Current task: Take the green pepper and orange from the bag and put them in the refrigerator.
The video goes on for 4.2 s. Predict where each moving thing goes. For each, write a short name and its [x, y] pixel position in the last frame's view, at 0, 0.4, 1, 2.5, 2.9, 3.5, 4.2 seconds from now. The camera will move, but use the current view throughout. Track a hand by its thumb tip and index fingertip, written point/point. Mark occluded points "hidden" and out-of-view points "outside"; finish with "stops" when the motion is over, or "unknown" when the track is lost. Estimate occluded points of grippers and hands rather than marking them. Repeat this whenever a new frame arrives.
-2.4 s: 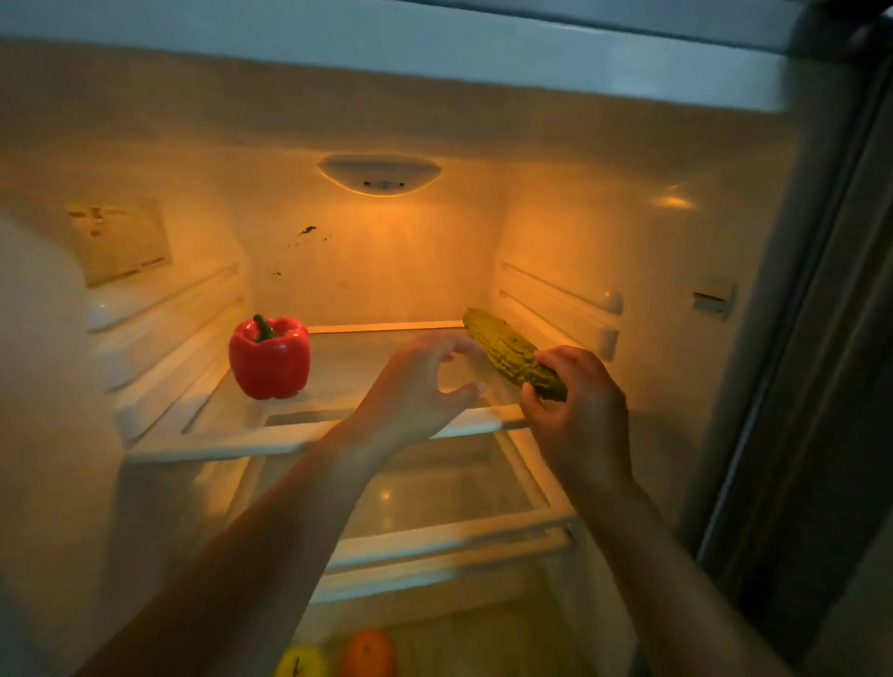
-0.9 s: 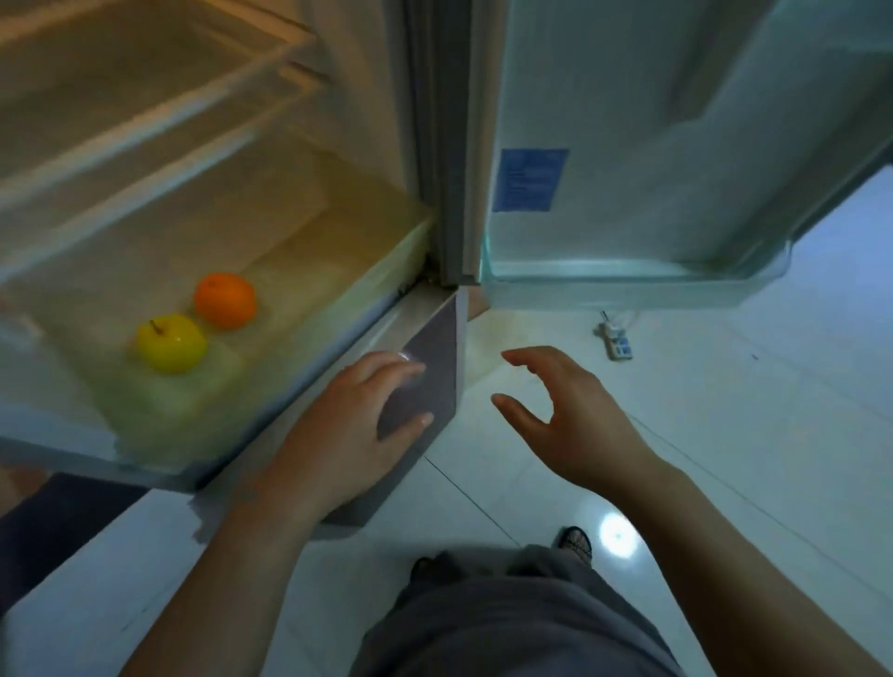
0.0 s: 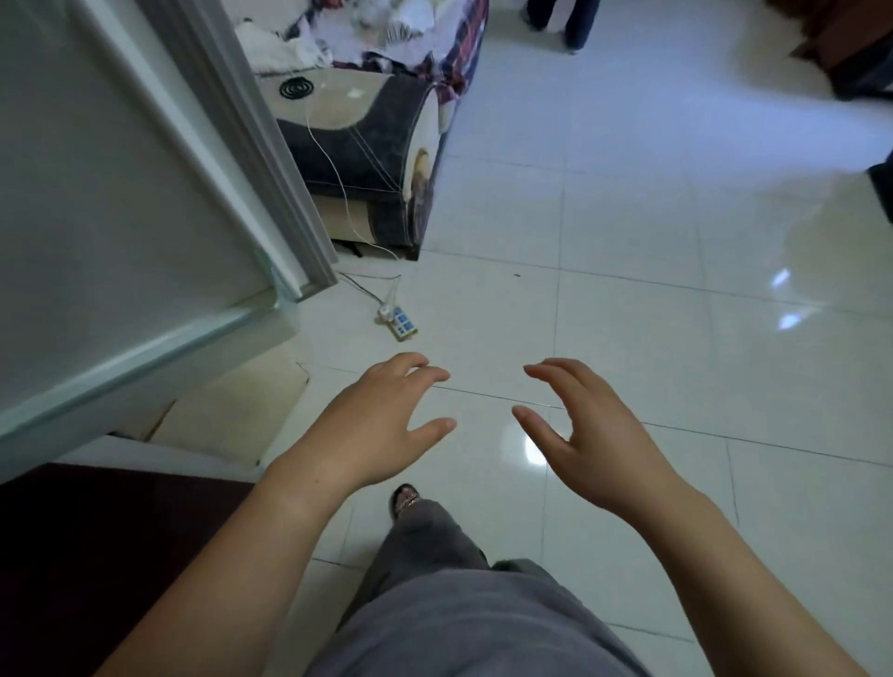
left hand: [458, 415]/[455, 364] [468, 262]/[460, 241] [417, 122]/[401, 118] [181, 87]/[163, 101] [89, 226]/[75, 238] [62, 306]/[63, 322] [58, 341]/[52, 350]
right hand: [515, 406]/[522, 361] [503, 232]/[503, 223] [443, 99]/[437, 111] [189, 52]/[177, 67] [79, 145]/[62, 154] [67, 281]/[58, 292] [46, 299]/[58, 302]

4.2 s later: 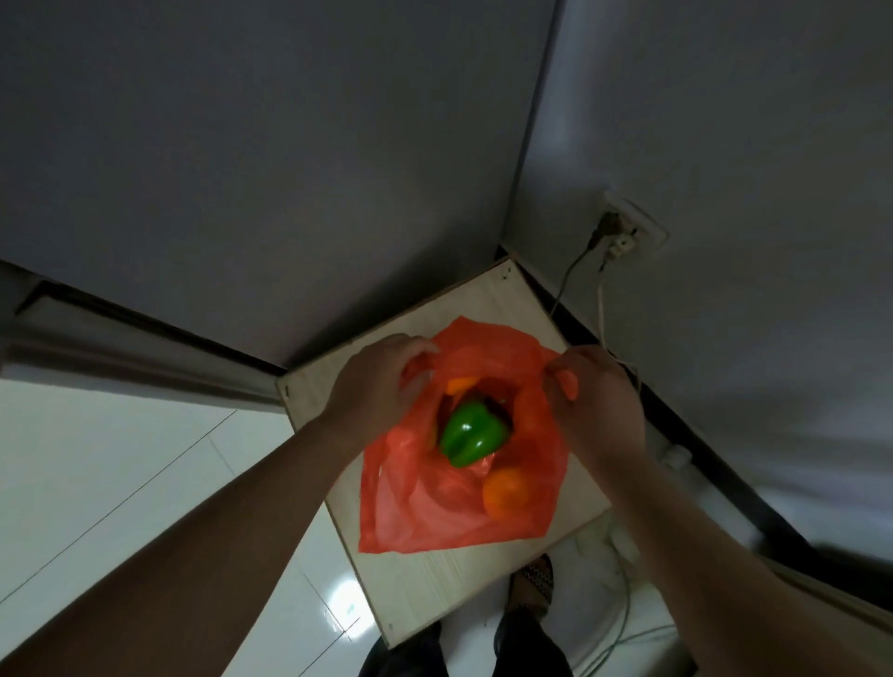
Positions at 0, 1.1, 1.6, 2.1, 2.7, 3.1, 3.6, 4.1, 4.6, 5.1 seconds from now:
green bell pepper: [473, 433] [473, 433] [485, 432] [475, 453] [453, 507] [444, 496] [428, 502] [335, 595] outside hidden
orange: [508, 493] [508, 493] [508, 493] [508, 493] [508, 493] [509, 501] [496, 519] outside hidden hidden
red plastic bag: [467, 438] [463, 430] [467, 432] [470, 429] [472, 441] [469, 418] stops
left hand: [432, 374]/[440, 352] [498, 478]/[498, 437] [495, 453]/[489, 408] [479, 488]/[473, 422] [460, 549]/[445, 473] [451, 540]/[431, 461] [431, 554]/[412, 465] outside/[207, 607] unknown
right hand: [556, 377]/[552, 385] [551, 427]/[563, 397] [553, 448]/[572, 411] [546, 479]/[557, 437] [555, 543]/[547, 505] [501, 528]/[492, 467] [489, 558]/[491, 469] outside unknown

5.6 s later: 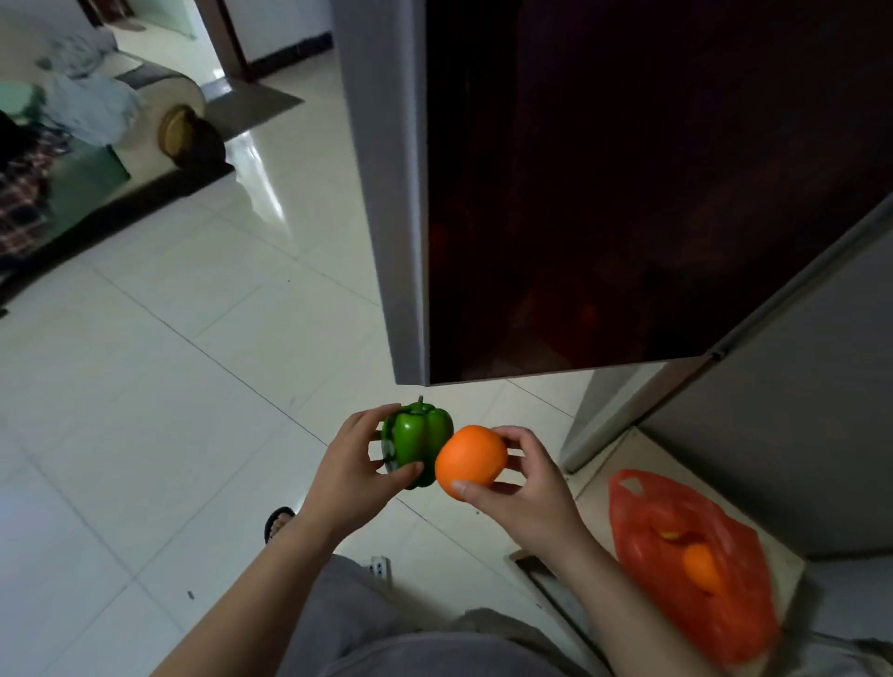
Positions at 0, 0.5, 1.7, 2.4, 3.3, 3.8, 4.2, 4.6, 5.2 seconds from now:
green bell pepper: [419, 442] [183, 312] [411, 107] [652, 65] [869, 132] [869, 176] [863, 181] [878, 172] outside
orange: [470, 462] [232, 320] [452, 126] [664, 118] [860, 182] [865, 267] [852, 296] [847, 295] [858, 297]
left hand: [420, 465]/[402, 404] [179, 330]/[166, 280] [404, 113]/[412, 83] [638, 76]/[677, 47] [841, 143]/outside [841, 180]/outside [837, 190]/[891, 171] [846, 180]/outside outside
right hand: [454, 487]/[487, 432] [198, 325]/[237, 295] [436, 112]/[461, 104] [646, 92]/[683, 89] [843, 149]/[892, 149] [857, 220]/outside [848, 256]/[878, 277] [842, 255]/outside outside

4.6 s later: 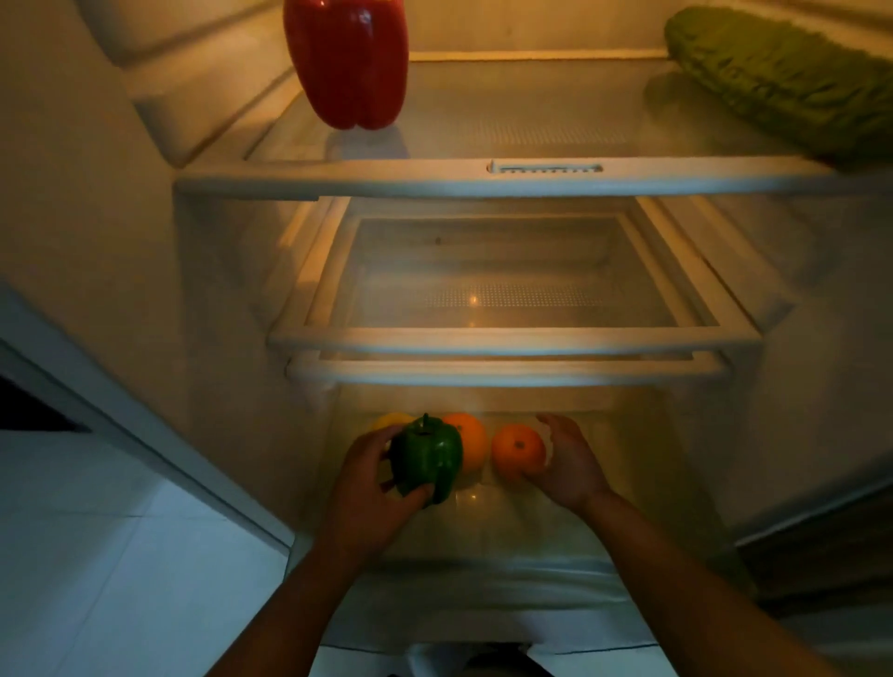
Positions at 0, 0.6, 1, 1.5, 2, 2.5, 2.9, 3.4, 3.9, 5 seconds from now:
red bell pepper: [347, 59] [347, 59] [347, 59] [343, 38] [355, 38] [352, 25] [350, 21] [350, 23] [350, 23] hidden
green bell pepper: [426, 456] [426, 407] [431, 289] outside [450, 14] [451, 4] [441, 1] [446, 8] [446, 8] hidden
left hand: [436, 492]/[412, 426] [422, 443]/[404, 339] [425, 351]/[401, 189] [362, 27]/outside [380, 57]/outside [386, 45]/outside [371, 41]/outside [373, 4]/outside [452, 190]/[438, 106] outside
right hand: [513, 471]/[537, 421] [482, 443]/[486, 361] [448, 339]/[491, 220] outside [444, 31]/outside [447, 34]/outside [436, 43]/outside [457, 61]/outside [546, 194]/[572, 110] unknown

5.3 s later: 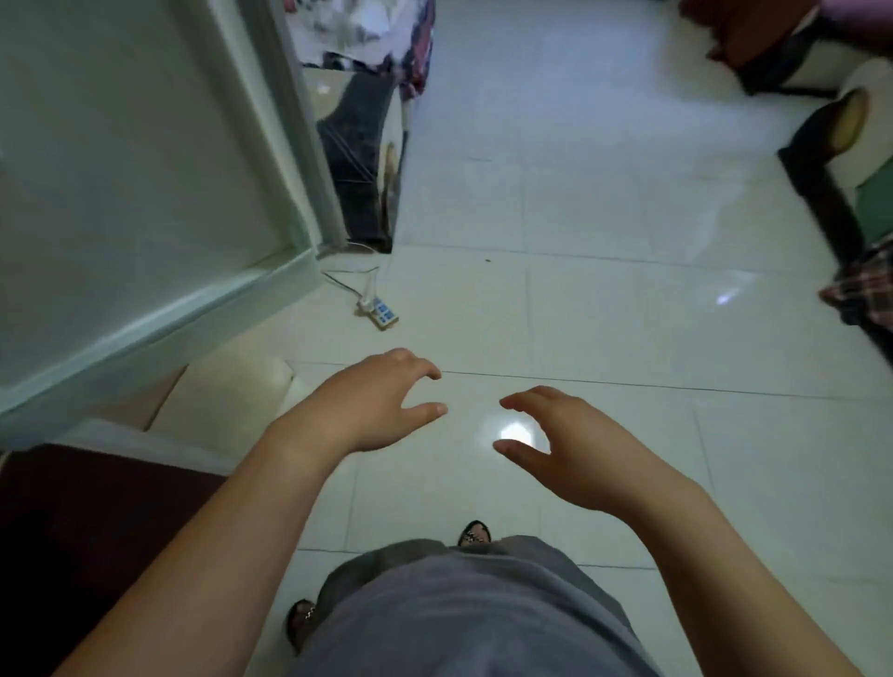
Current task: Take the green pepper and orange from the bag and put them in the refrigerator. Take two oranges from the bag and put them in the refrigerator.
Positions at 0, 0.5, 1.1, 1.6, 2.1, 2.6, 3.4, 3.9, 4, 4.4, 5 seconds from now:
red plastic bag: hidden hidden [98, 316] [98, 316] [98, 316] [98, 316] [98, 316] [99, 321] [107, 324] [107, 321] [116, 325]
left hand: [449, 401]/[446, 367] [458, 269]/[451, 250] [449, 61]/[441, 57] [341, 17]/[325, 24] [237, 41]/[215, 49] [74, 136]/[63, 152] [93, 270]/[78, 287] [41, 319]/[19, 348] [48, 323]/[35, 352] [29, 347]/[27, 358] [54, 353]/[32, 359]
right hand: [490, 439]/[492, 393] [510, 262]/[500, 247] [460, 53]/[452, 51] [351, 1]/[333, 3] [248, 19]/[222, 24] [78, 99]/[55, 110] [69, 251]/[52, 268] [42, 301]/[14, 316] [48, 305]/[28, 319] [11, 319]/[1, 329] [30, 325]/[16, 337]

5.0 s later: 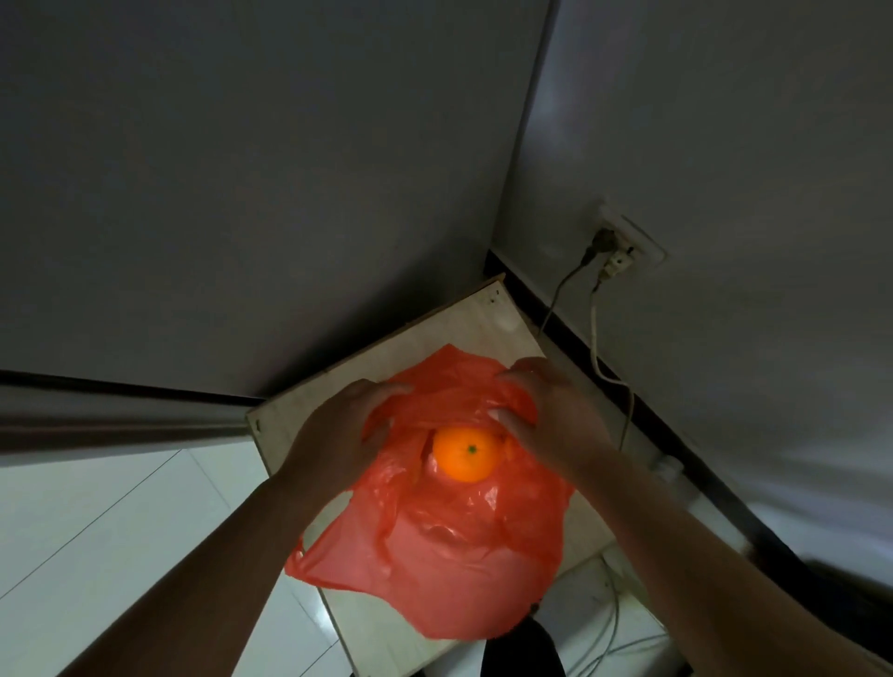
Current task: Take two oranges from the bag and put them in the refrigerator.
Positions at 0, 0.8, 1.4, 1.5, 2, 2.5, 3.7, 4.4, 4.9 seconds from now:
orange: [466, 454] [466, 454] [466, 454] [466, 454] [466, 454] [476, 450] [487, 445] [476, 427] [469, 439]
orange: [461, 472] [461, 472] [461, 472] [461, 472] [461, 472] [461, 472] [461, 472] [461, 472] [542, 455]
red plastic bag: [453, 491] [456, 497] [482, 494] [476, 493] [467, 487] [451, 478] [468, 469] [479, 470] [472, 473]
left hand: [396, 414]/[412, 381] [414, 446]/[413, 410] [441, 408]/[451, 388] [427, 409]/[438, 384] [474, 507]/[488, 483] [482, 486]/[488, 427] [494, 492]/[495, 409] [488, 467]/[479, 387] [482, 482]/[471, 399]
right hand: [491, 405]/[497, 371] [546, 462]/[551, 445] [564, 450]/[569, 415] [554, 454]/[555, 409] [503, 428]/[495, 390] [510, 396]/[497, 358] [599, 438]/[601, 419] [588, 445]/[570, 429] [532, 479]/[531, 429]

